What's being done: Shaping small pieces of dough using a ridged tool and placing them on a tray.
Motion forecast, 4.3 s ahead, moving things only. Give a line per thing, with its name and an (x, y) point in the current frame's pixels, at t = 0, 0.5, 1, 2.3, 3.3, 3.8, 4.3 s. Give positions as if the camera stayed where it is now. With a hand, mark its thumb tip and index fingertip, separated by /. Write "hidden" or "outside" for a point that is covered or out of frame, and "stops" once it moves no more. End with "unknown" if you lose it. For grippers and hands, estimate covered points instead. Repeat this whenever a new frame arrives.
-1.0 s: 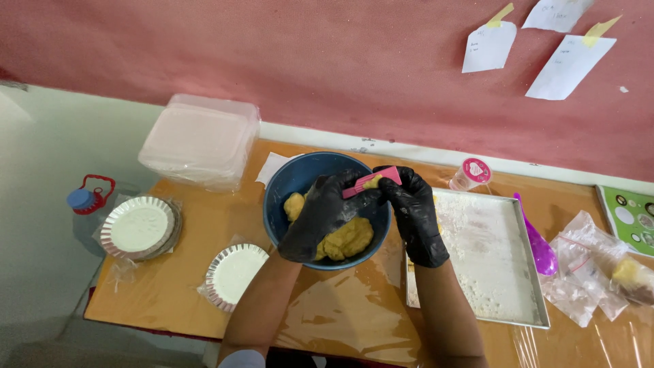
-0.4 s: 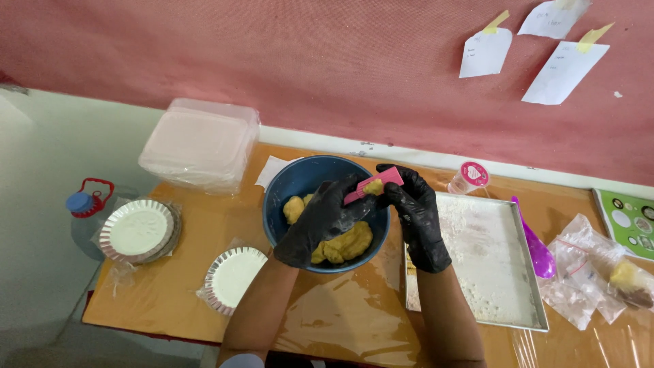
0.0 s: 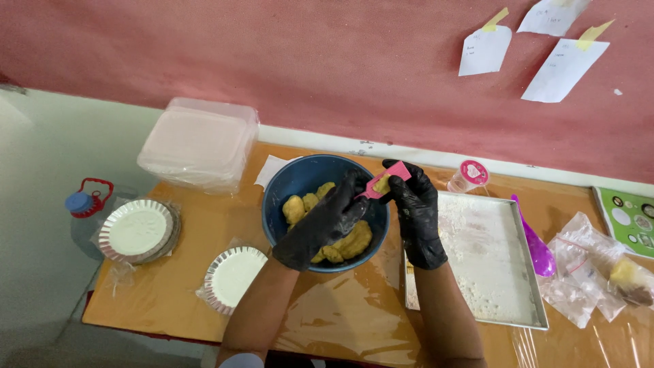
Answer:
pink ridged shaping paddle: (388, 179) (399, 185) (401, 187) (404, 184) (399, 179) stops
small piece of yellow dough: (382, 183) (395, 186) stops
left hand: (363, 201)/(362, 175) (370, 212)/(358, 175) (368, 212)/(373, 193) (375, 208)/(377, 190) (375, 201)/(373, 183) (381, 200)/(380, 178) (377, 201)/(375, 184)
right hand: (393, 176)/(393, 164) (385, 182)/(379, 187) (391, 184)/(385, 182) (386, 193)/(392, 180) (391, 191)/(388, 185) (389, 173)/(385, 185) (391, 169)/(385, 179)

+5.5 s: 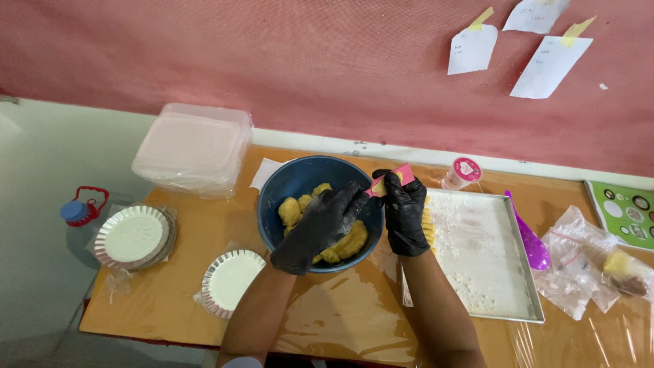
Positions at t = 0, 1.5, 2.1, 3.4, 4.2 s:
pink ridged shaping paddle: (392, 179) (385, 179) (377, 203) (378, 194) (377, 186)
small piece of yellow dough: (386, 184) (383, 181) (376, 201) (377, 196) (377, 186)
left hand: (362, 202)/(362, 180) (353, 198)/(355, 184) (337, 213)/(344, 196) (354, 212)/(354, 191) (341, 207)/(343, 185)
right hand: (387, 174)/(383, 176) (389, 175)/(389, 164) (376, 209)/(375, 183) (389, 179)/(383, 185) (390, 185)/(380, 182)

